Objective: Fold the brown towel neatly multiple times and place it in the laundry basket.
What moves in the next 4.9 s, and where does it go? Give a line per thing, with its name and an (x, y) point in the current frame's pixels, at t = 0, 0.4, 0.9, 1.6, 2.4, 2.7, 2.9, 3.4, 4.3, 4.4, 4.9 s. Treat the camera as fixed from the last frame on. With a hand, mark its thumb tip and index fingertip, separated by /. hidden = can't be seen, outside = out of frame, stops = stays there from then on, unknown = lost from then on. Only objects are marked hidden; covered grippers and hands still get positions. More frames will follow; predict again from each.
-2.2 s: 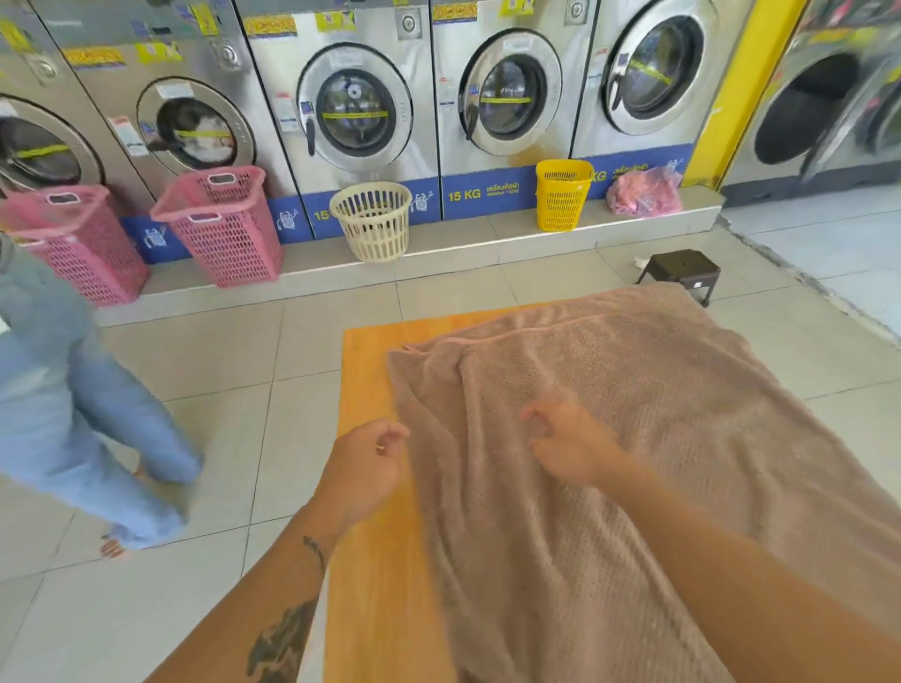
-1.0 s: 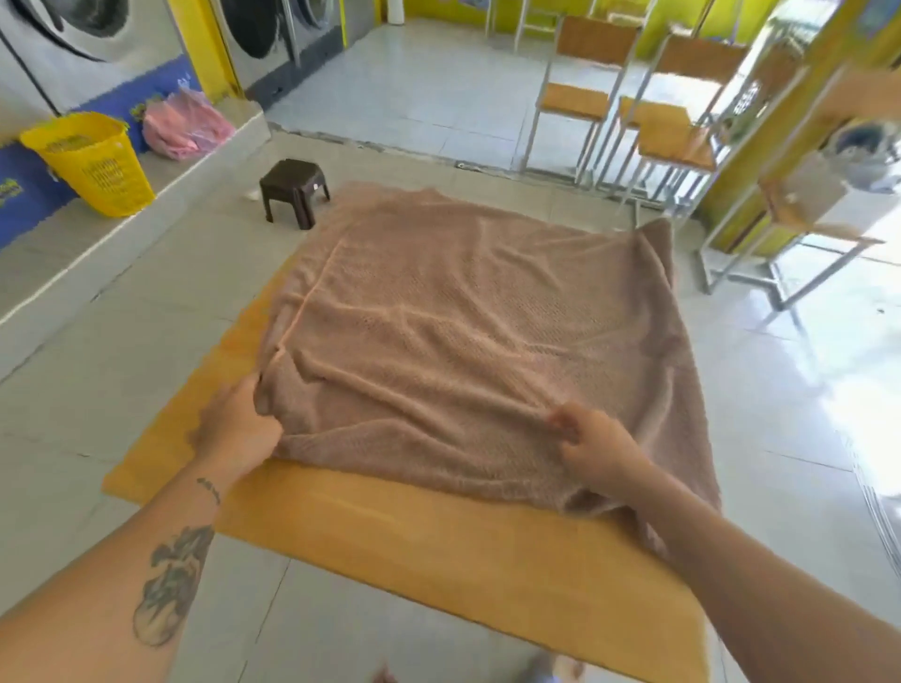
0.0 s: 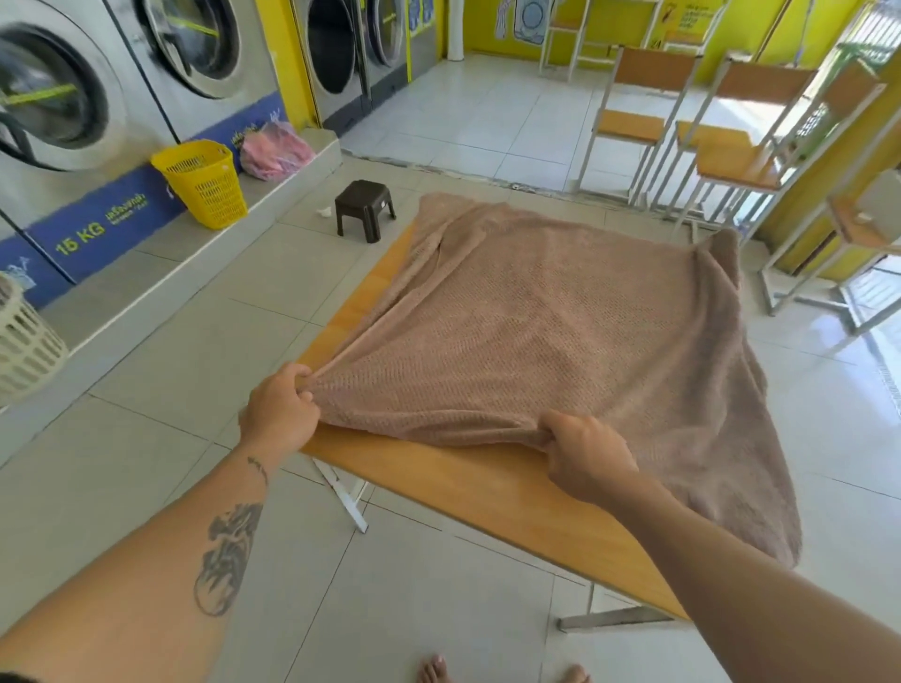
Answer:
brown towel: (563, 331) (540, 342) (514, 336) (511, 338) (600, 361) (649, 382) (643, 371) (676, 360) (694, 306) (690, 290) (726, 253)
left hand: (302, 391)/(307, 373) (269, 404)/(276, 401) (235, 405)/(234, 390) (234, 423)/(237, 397) (550, 511)/(580, 494) (697, 584)/(694, 554) (693, 571)/(691, 565) (719, 487)/(732, 487) (756, 299)/(749, 289) (748, 294)/(733, 279) (723, 248)/(722, 254)
right hand: (555, 441)/(549, 446) (530, 490)/(510, 466) (468, 482)/(453, 462) (477, 479)/(453, 459) (725, 551)/(693, 514) (782, 573)/(725, 527) (782, 537)/(730, 510) (796, 451)/(747, 441) (787, 264)/(770, 260) (773, 256)/(755, 257) (722, 221)/(722, 225)

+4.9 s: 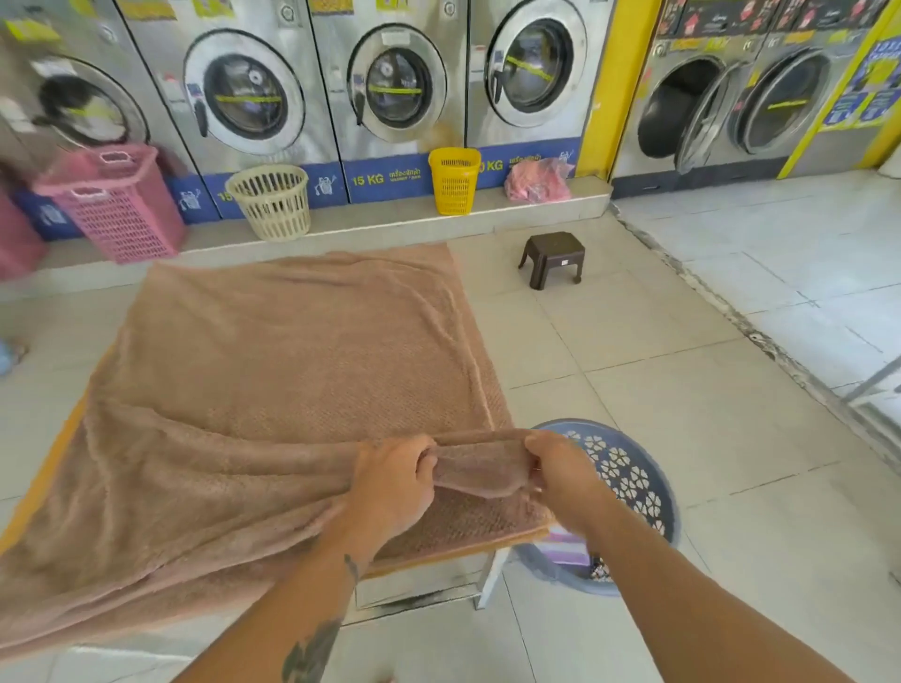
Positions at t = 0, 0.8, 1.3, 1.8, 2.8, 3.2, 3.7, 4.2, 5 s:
brown towel: (275, 394) (352, 410) (364, 408) (335, 393) (333, 322) (322, 333) (324, 361) (369, 364) (373, 379)
left hand: (437, 450)/(444, 461) (491, 503)/(504, 490) (498, 508)/(507, 500) (462, 369)/(477, 370) (427, 256)/(432, 258) (424, 258)/(428, 259) (407, 254)/(416, 251) (417, 222)/(429, 214) (430, 231)/(435, 234)
right hand: (529, 446)/(519, 447) (588, 486)/(589, 493) (602, 471)/(595, 475) (524, 381)/(511, 377) (484, 262)/(475, 253) (483, 290)/(475, 289) (445, 274)/(447, 276) (471, 226)/(468, 227) (469, 252)/(460, 244)

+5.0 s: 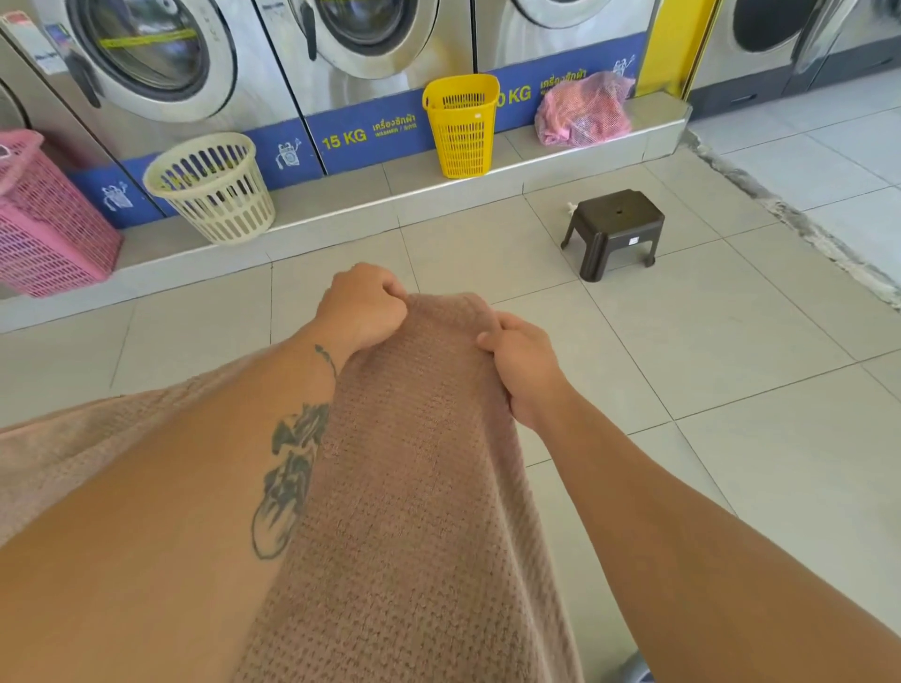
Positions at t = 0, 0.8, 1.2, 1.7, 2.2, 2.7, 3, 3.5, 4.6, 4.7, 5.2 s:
brown towel: (331, 563) (208, 623) (208, 623) (258, 677) (267, 646) (272, 657) (299, 635) outside outside outside outside
left hand: (397, 306)/(411, 309) (365, 473)/(387, 470) outside unknown
right hand: (488, 351)/(466, 334) (492, 491)/(480, 449) outside unknown

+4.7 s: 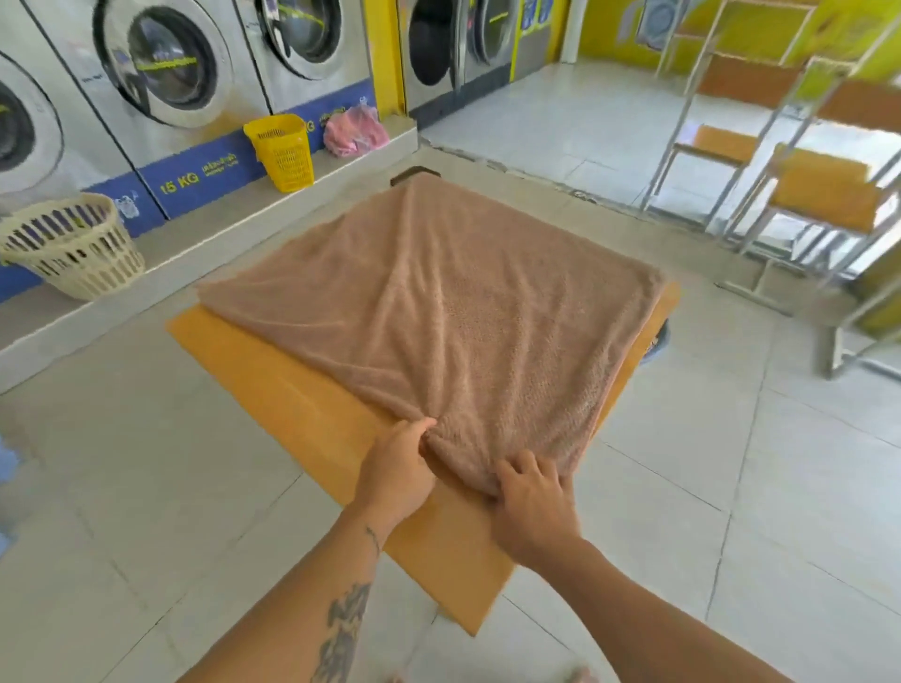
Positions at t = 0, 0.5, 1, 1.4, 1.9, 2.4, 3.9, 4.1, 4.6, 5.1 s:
brown towel: (458, 310) (451, 306) (425, 322) (420, 319) (429, 344) (419, 348) (413, 352) (410, 350) (395, 336) (395, 336)
left hand: (414, 454)/(434, 419) (385, 427)/(398, 433) (372, 480)/(377, 464) (360, 478)/(374, 472) (334, 509)/(344, 516) (256, 425)/(277, 419) (163, 357)/(187, 341) (149, 360)/(170, 348) (274, 343)/(288, 342) (513, 379)/(531, 386)
right hand: (502, 502)/(495, 477) (479, 501)/(489, 479) (448, 537)/(464, 455) (532, 579)/(511, 525) (485, 625)/(495, 601) (362, 506)/(387, 462) (277, 460)/(285, 427) (292, 453)/(291, 440) (382, 511)/(382, 482) (660, 548)/(645, 502)

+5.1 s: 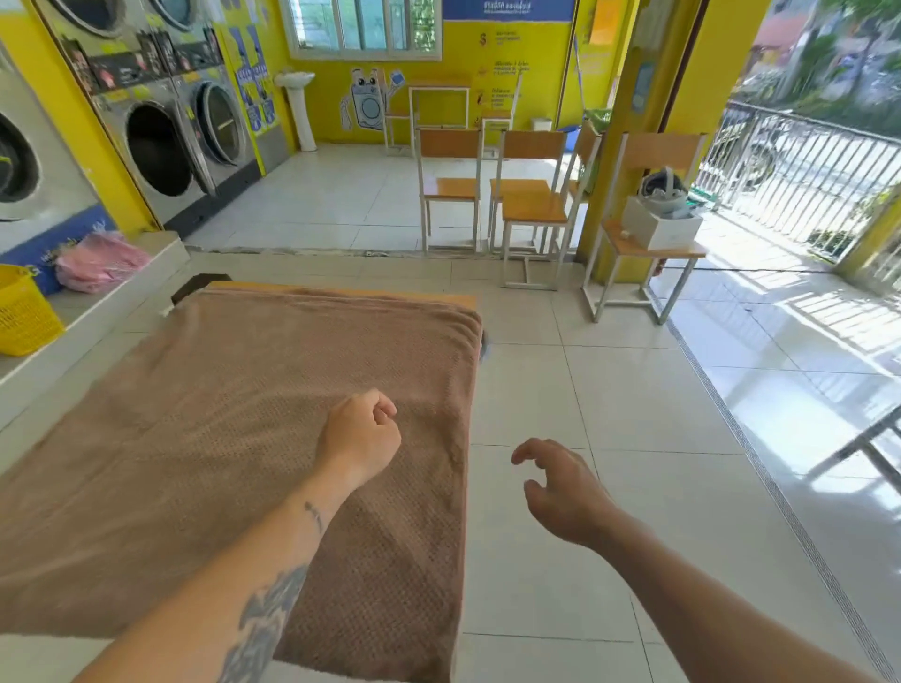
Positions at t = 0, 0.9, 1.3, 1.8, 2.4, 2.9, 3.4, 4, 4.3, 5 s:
brown towel: (253, 437) (288, 395) (286, 449) (300, 439) (293, 434) (295, 451) (295, 481) (289, 488) (286, 478) (271, 565)
left hand: (383, 415)/(399, 413) (479, 304)/(438, 305) (463, 300)/(440, 302) (432, 286)/(426, 297) (415, 284)/(402, 282) (411, 303)/(391, 294) (399, 336)/(363, 331) (402, 358)/(369, 361) (393, 352)/(358, 351) (355, 519)/(312, 542)
right hand: (539, 477)/(516, 453) (532, 258)/(515, 257) (495, 243)/(483, 254) (433, 254)/(409, 258) (352, 284)/(327, 289) (320, 263)/(318, 271) (299, 292)/(298, 304) (297, 299)/(289, 302) (273, 299)/(266, 308) (163, 412)/(165, 421)

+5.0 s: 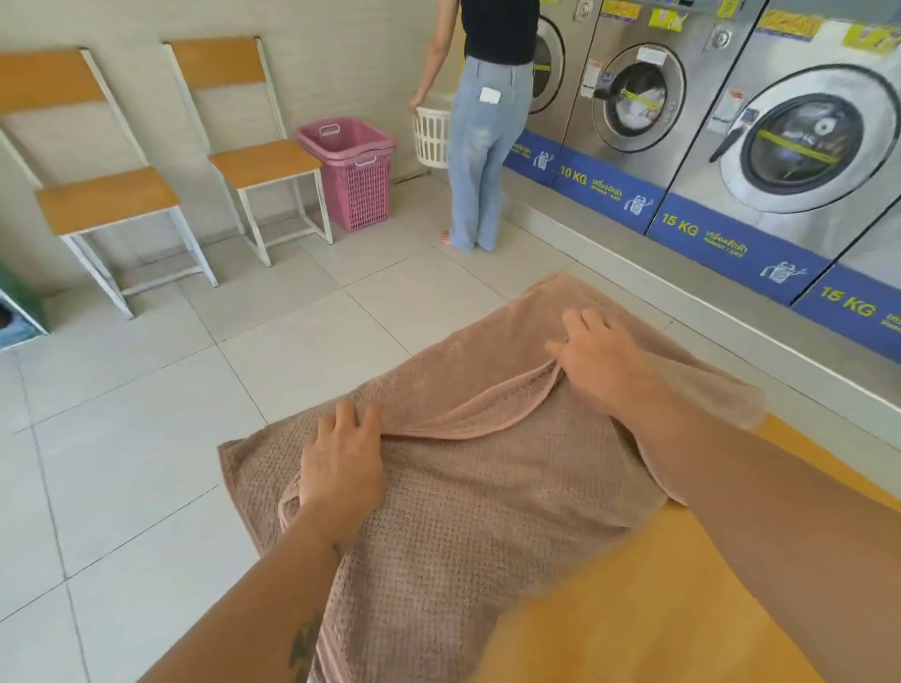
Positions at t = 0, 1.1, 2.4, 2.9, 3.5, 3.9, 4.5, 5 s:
brown towel: (465, 451) (438, 430) (591, 557) (610, 477) (586, 472) (547, 549) (521, 586) (453, 604)
left hand: (359, 446)/(370, 403) (538, 542)/(547, 472) (631, 517)/(659, 469) (562, 355)/(564, 360) (526, 358)/(521, 350) (440, 513)/(449, 495) (353, 640)/(352, 640) (231, 605)/(242, 576)
right hand: (585, 358)/(574, 357) (630, 511)/(624, 447) (791, 538)/(764, 521) (663, 311)/(654, 301) (594, 386)/(585, 351) (610, 491)/(588, 446) (423, 682)/(419, 592) outside/(422, 642)

